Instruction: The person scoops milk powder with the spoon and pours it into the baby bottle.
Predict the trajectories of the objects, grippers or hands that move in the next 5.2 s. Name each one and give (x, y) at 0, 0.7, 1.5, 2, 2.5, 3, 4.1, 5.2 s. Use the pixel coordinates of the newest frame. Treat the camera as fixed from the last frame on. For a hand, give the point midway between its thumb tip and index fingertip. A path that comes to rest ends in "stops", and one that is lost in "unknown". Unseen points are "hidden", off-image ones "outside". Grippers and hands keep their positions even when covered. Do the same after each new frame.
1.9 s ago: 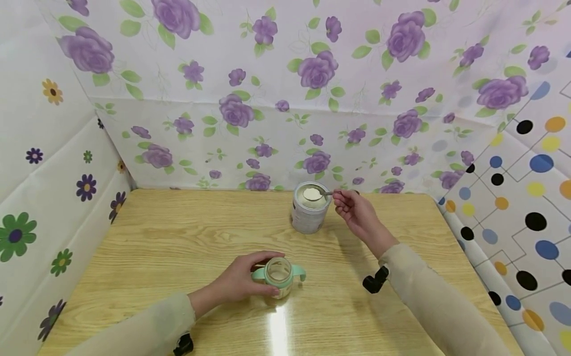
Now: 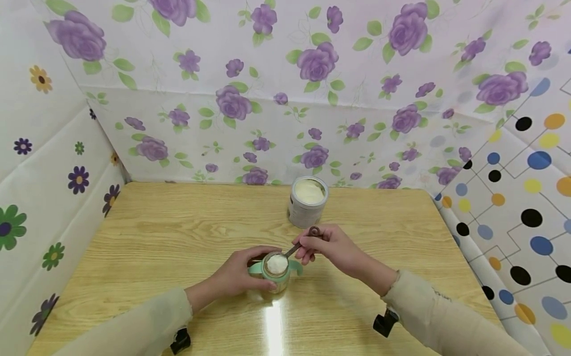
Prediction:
dark measuring spoon: (294, 249) (292, 254) (290, 260) (292, 257) (306, 230) (326, 193) stops
left hand: (276, 264) (276, 264) (276, 264) (275, 264) (275, 265) (276, 265) (275, 250) (294, 194)
right hand: (294, 241) (290, 250) (292, 255) (294, 250) (312, 219) (333, 186) (329, 186) (325, 188)

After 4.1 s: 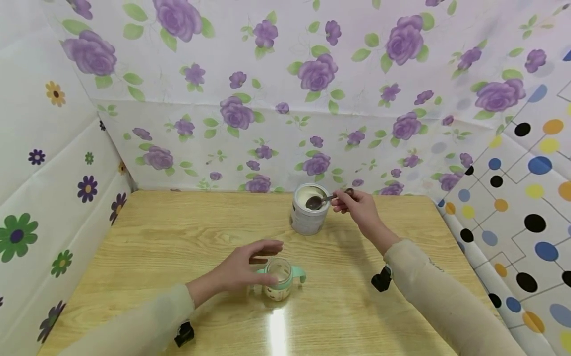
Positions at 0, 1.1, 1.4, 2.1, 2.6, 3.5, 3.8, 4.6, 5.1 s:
dark measuring spoon: (328, 199) (328, 199) (329, 197) (320, 193) (317, 191) (321, 204) (325, 202) stops
left hand: (277, 256) (296, 200) (298, 201) stops
right hand: (331, 193) (327, 194) (328, 194) (317, 191) (316, 190) (318, 200) (327, 196) (323, 195) (330, 193)

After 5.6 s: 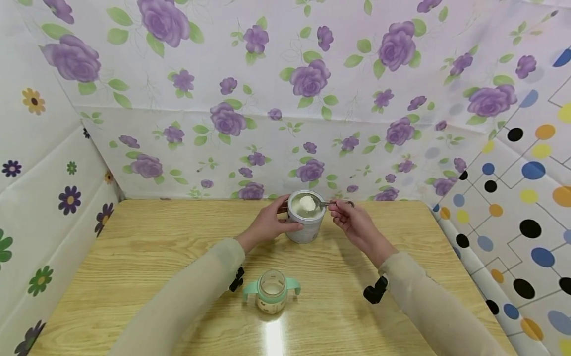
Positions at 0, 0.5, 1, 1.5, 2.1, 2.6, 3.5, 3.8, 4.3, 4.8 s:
dark measuring spoon: (324, 204) (325, 204) (324, 206) (324, 204) (324, 204) (324, 203) (323, 208) (320, 215) (307, 237) (296, 258)
right hand: (330, 199) (331, 200) (331, 201) (330, 201) (330, 201) (333, 200) (332, 203) (329, 208) (316, 227) (303, 246)

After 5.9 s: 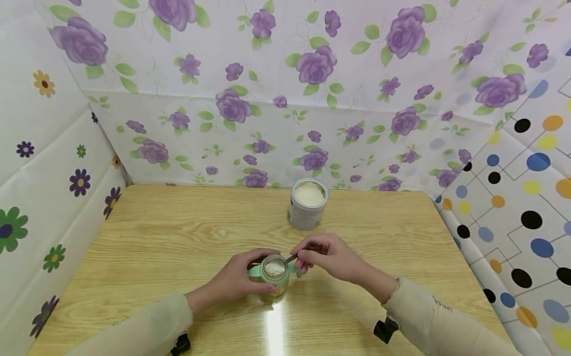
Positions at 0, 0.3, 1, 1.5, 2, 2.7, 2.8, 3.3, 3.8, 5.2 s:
dark measuring spoon: (292, 258) (291, 265) (290, 263) (292, 259) (311, 231) (332, 196) (333, 194) (331, 190) (325, 190) (309, 198)
left hand: (275, 267) (275, 267) (275, 267) (275, 267) (276, 264) (286, 209) (288, 203) (297, 193) (301, 195) (302, 195)
right hand: (292, 251) (288, 262) (288, 263) (294, 253) (317, 222) (339, 190) (339, 189) (333, 184) (325, 184) (307, 194)

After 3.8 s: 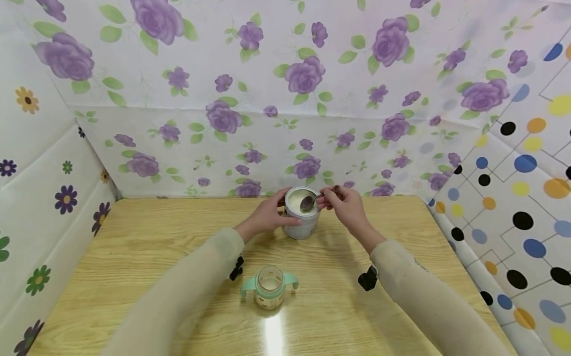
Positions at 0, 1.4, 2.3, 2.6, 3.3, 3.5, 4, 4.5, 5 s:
dark measuring spoon: (319, 197) (303, 206) (311, 195) (305, 202) (314, 202) (318, 202) stops
right hand: (318, 191) (300, 201) (308, 195) (304, 199) (315, 195) (321, 195) (329, 196) stops

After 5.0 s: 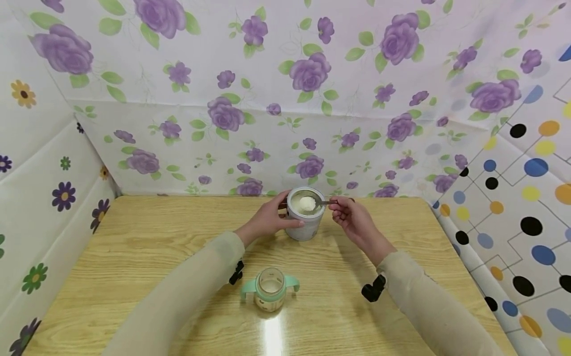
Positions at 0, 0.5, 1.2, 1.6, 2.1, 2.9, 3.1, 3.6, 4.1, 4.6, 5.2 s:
dark measuring spoon: (325, 203) (325, 204) (325, 201) (324, 201) (315, 212) (299, 242) (297, 249) (292, 261) (290, 264) (288, 266) (286, 274)
left hand: (296, 205) (297, 205) (295, 204) (282, 203) (267, 236) (270, 277) stops
right hand: (332, 197) (332, 198) (332, 197) (333, 196) (322, 204) (306, 231) (303, 238) (297, 249) (294, 251) (288, 256) (286, 270)

